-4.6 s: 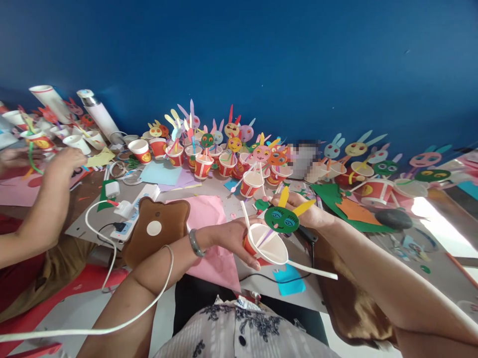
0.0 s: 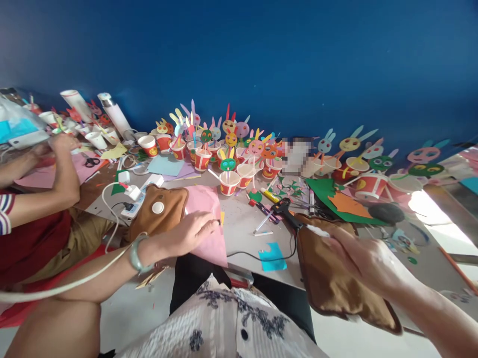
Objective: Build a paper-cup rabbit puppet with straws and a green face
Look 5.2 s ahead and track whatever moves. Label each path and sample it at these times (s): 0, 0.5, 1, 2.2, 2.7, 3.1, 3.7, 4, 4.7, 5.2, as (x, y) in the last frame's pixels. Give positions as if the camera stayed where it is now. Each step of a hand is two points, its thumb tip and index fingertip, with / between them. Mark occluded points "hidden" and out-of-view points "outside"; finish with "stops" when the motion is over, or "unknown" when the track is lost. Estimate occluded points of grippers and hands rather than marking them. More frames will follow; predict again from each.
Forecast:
paper-cup rabbit puppet with green face: (229, 179) (229, 179) (229, 177) (231, 177) (230, 176) (247, 187) (246, 188) (249, 193) stops
white marker pen: (317, 231) (276, 214) (270, 198) (267, 179) (278, 178) (281, 183) (287, 190) (289, 198) (270, 202) (270, 201)
left hand: (222, 222)/(218, 232) (234, 199)/(231, 193) (235, 190)/(229, 170) (234, 181)/(229, 175) (235, 180)/(228, 174) (256, 195)/(256, 186) (253, 201)/(255, 191) (253, 207)/(256, 192) (255, 211)/(259, 193) (256, 214)/(257, 195)
right hand: (315, 237)/(315, 241) (275, 214)/(276, 223) (270, 200)/(264, 206) (265, 180)/(259, 185) (275, 181)/(270, 181) unknown

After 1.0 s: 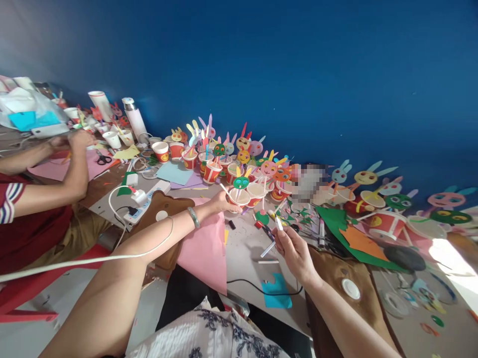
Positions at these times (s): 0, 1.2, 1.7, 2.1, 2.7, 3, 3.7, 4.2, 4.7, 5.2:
paper-cup rabbit puppet with green face: (238, 197) (240, 198) (241, 198) (258, 212) (257, 213) (260, 220) stops
white marker pen: (280, 227) (278, 205) (290, 206) (295, 213) (303, 225) (306, 235) (283, 234) (282, 233) stops
left hand: (243, 211)/(238, 188) (243, 202)/(238, 194) (245, 202)/(237, 193) (267, 222)/(265, 211) (263, 228)/(265, 216) (263, 235)/(265, 217) (264, 241)/(269, 220) stops
right hand: (280, 229)/(272, 234) (276, 206)/(268, 209) (288, 209)/(281, 208) unknown

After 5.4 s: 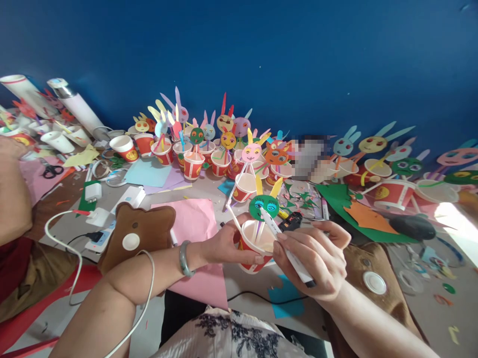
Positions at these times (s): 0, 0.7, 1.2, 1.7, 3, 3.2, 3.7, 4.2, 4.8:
white marker pen: (285, 247) (285, 250) (287, 249) (286, 251) hidden (303, 259) stops
left hand: (267, 265)/(267, 224) (268, 266)/(267, 226) (268, 266)/(267, 227) (267, 266)/(266, 228) (267, 266)/(268, 233) (268, 266)/(266, 233) (268, 268)/(271, 236) (267, 268)/(266, 230) (268, 269)/(266, 229)

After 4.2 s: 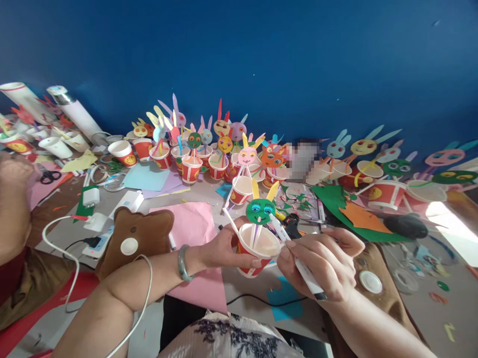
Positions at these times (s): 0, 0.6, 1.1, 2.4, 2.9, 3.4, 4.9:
paper-cup rabbit puppet with green face: (257, 242) (257, 242) (256, 241) (257, 242) (253, 234) (228, 199) (219, 188)
white marker pen: (297, 258) (298, 258) hidden (297, 260) (303, 254) (310, 248) (255, 259)
left hand: (264, 269)/(263, 232) (265, 269)/(263, 230) (264, 269)/(262, 232) (265, 270)/(262, 232) (258, 254)/(257, 226) (235, 205)/(234, 194) (228, 200)/(220, 182)

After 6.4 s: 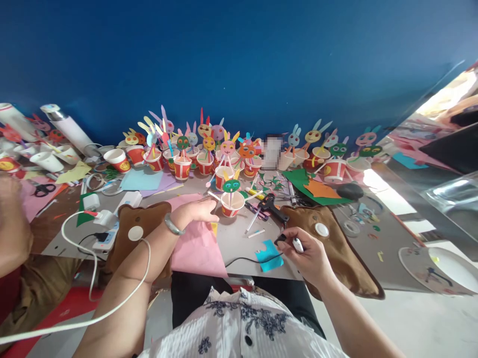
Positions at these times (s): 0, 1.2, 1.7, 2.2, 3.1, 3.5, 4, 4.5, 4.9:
white marker pen: (295, 243) (261, 226) (262, 234) (265, 237) (299, 197) (296, 190) stops
pink paper sheet: (196, 237) (196, 237) (196, 237) (196, 237) (196, 237) (196, 237) (196, 237) (193, 230) (190, 223)
left hand: (218, 223)/(212, 216) (249, 224)/(252, 219) (250, 231)/(252, 229) (253, 234)/(252, 234) (219, 224)/(214, 230) (213, 216)/(200, 216) (199, 214)/(194, 221) (209, 223)/(202, 222) (198, 224)/(197, 231)
right hand: (279, 239)/(281, 239) (264, 230)/(262, 232) (267, 236)/(264, 236) (265, 241)/(264, 242) (293, 196)/(297, 192) (237, 255)/(232, 249) (218, 271)/(211, 259) (201, 296)/(187, 278) (215, 257)/(211, 260)

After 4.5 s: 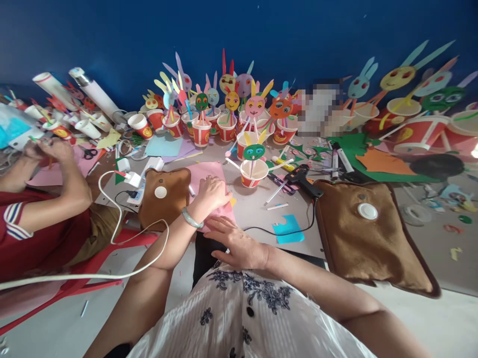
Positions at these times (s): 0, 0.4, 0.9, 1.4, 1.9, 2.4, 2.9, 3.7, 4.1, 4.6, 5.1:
pink paper sheet: (211, 197) (207, 190) (197, 188) (192, 190) (191, 190) (208, 195) stops
left hand: (227, 192)/(220, 191) (215, 192)/(213, 198) (195, 201)/(193, 208) (190, 204)/(189, 211) (189, 204)/(186, 213) (228, 237)/(217, 203) (221, 224)/(216, 206) (237, 237)/(221, 207) (273, 251)/(265, 231) (272, 228)/(266, 224) (269, 215)/(265, 216)
right hand: (214, 253)/(202, 237) (228, 223)/(225, 225) (229, 208)/(226, 208) (212, 216)/(214, 210) (222, 222)/(227, 217) (222, 216)/(220, 215) (221, 228)/(218, 214) (336, 163)/(330, 163) (307, 149)/(302, 150) (295, 152)/(294, 152) (296, 153)/(295, 152)

